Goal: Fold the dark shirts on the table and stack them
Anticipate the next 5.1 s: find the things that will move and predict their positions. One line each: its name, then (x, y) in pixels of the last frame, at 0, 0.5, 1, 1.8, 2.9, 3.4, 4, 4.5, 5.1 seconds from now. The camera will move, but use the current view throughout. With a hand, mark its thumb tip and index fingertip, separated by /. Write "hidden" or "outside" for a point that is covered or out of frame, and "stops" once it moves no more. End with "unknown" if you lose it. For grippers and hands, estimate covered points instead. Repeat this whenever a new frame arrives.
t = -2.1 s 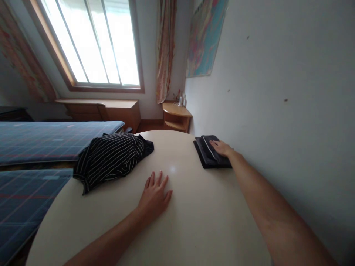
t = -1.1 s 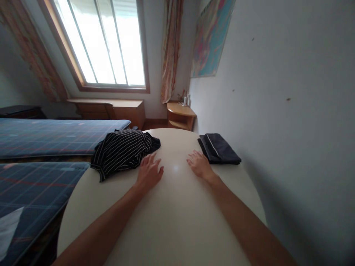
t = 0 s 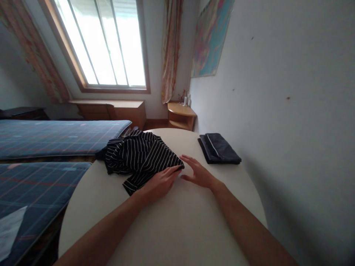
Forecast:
black shirt with white stripes: (143, 157) (153, 162) (188, 200) (184, 206) (191, 196) (193, 203) (191, 198) stops
left hand: (172, 179)/(184, 171) (172, 181)/(172, 161) (195, 213)/(202, 204) (173, 179)/(164, 183) (165, 166)/(164, 167) (165, 182)/(168, 175) (163, 169)/(161, 159) (157, 161)/(159, 158) (156, 168)/(152, 160)
right hand: (182, 176)/(179, 157) (187, 165)/(188, 167) (186, 172)/(183, 162) (188, 169)/(187, 169) (200, 157)/(198, 147) (195, 167)/(191, 156) (195, 164)/(193, 153) (199, 165)/(194, 163) (190, 168)/(188, 159)

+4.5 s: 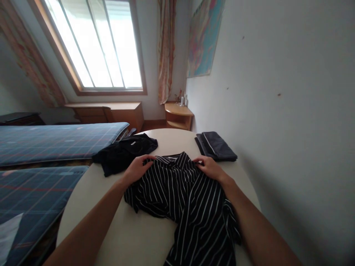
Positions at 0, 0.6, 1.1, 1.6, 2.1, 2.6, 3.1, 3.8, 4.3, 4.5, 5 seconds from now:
black shirt with white stripes: (189, 198) (188, 196) (188, 197) (187, 200) (191, 197) (189, 191) (185, 197) (184, 191) (179, 189) stops
left hand: (154, 162)/(156, 158) (153, 168)/(150, 161) (159, 171)/(169, 167) (168, 179)/(181, 172) (164, 187)/(164, 176) (149, 153)/(147, 150) (158, 171)/(158, 148) (137, 148)/(140, 141) (111, 149)/(117, 143) (130, 151)/(128, 146) (142, 164)/(142, 163)
right hand: (197, 164)/(191, 162) (188, 167)/(185, 159) (186, 166)/(182, 160) (184, 169)/(178, 168) (202, 153)/(200, 150) (191, 161)/(190, 146) (186, 170)/(185, 156) (188, 174)/(185, 156) (199, 166)/(195, 166) (203, 163)/(199, 162) (206, 166)/(200, 166)

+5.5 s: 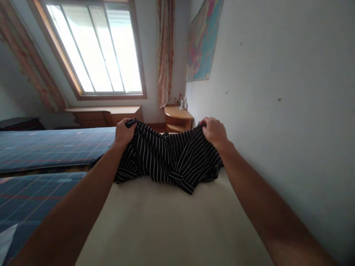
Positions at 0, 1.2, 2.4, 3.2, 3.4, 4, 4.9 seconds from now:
black shirt with white stripes: (169, 157) (166, 156) (166, 158) (166, 162) (166, 162) (169, 173) (170, 184)
left hand: (136, 124)/(135, 121) (150, 171)/(152, 165) (143, 165)/(143, 164) (153, 185)/(156, 175) (152, 179)/(154, 176) (178, 211)/(179, 209) (168, 209)/(176, 196)
right hand: (204, 126)/(200, 125) (186, 170)/(184, 167) (196, 163)/(193, 162) (199, 168)/(198, 161) (203, 162)/(201, 161) (217, 151)/(213, 152) (201, 167)/(197, 165)

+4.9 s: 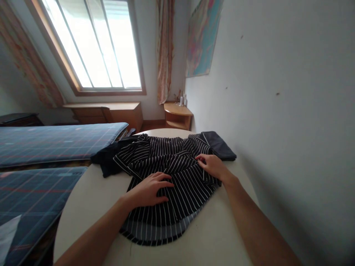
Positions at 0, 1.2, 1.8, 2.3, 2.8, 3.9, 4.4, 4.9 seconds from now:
black shirt with white stripes: (169, 177) (172, 187) (170, 189) (173, 187) stops
left hand: (166, 200)/(174, 188) (193, 264)/(197, 223) (170, 168)/(168, 164) (176, 177)/(176, 166) (176, 177)/(176, 167) (174, 171)/(174, 167) stops
right hand: (199, 161)/(195, 159) (186, 174)/(183, 167) (182, 182)/(181, 178) (184, 146)/(182, 147) (184, 148)/(185, 149) (183, 141)/(182, 144) (181, 148)/(184, 150) (185, 149)/(187, 148)

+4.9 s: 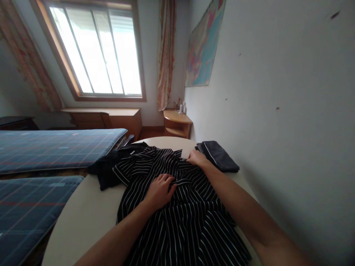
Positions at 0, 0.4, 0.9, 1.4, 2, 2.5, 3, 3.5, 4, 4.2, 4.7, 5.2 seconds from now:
black shirt with white stripes: (174, 201) (173, 201) (173, 199) (174, 199) (169, 196) (167, 193) (167, 189) (169, 191) (168, 191) (167, 190) (167, 196) (164, 195)
left hand: (176, 184)/(176, 180) (175, 184)/(176, 179) (176, 184)/(177, 179) (178, 186)/(176, 176) (150, 156)/(151, 150) (121, 139)/(122, 140) (164, 169)/(162, 163) (168, 172)/(164, 164) (166, 170)/(167, 164) (192, 207)/(199, 196) outside outside
right hand: (187, 159)/(189, 159) (189, 152)/(189, 152) (188, 155)/(188, 155) (184, 155)/(182, 150) (179, 168)/(180, 163) (176, 164)/(177, 159) (175, 157)/(177, 156) (173, 166)/(181, 159) (180, 168)/(181, 159) (182, 170)/(181, 161) (183, 174)/(181, 164) (181, 170)/(182, 164)

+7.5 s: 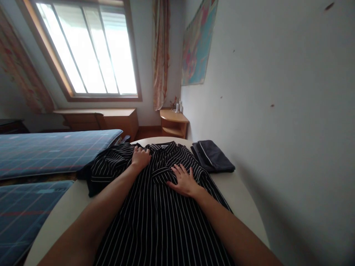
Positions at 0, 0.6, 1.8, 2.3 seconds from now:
left hand: (150, 155)/(149, 152) (145, 149)/(145, 151) (157, 168)/(155, 160) (153, 177)/(154, 166)
right hand: (166, 182)/(171, 167) (167, 180)/(172, 167) (173, 168)/(173, 164) (178, 160)/(175, 156)

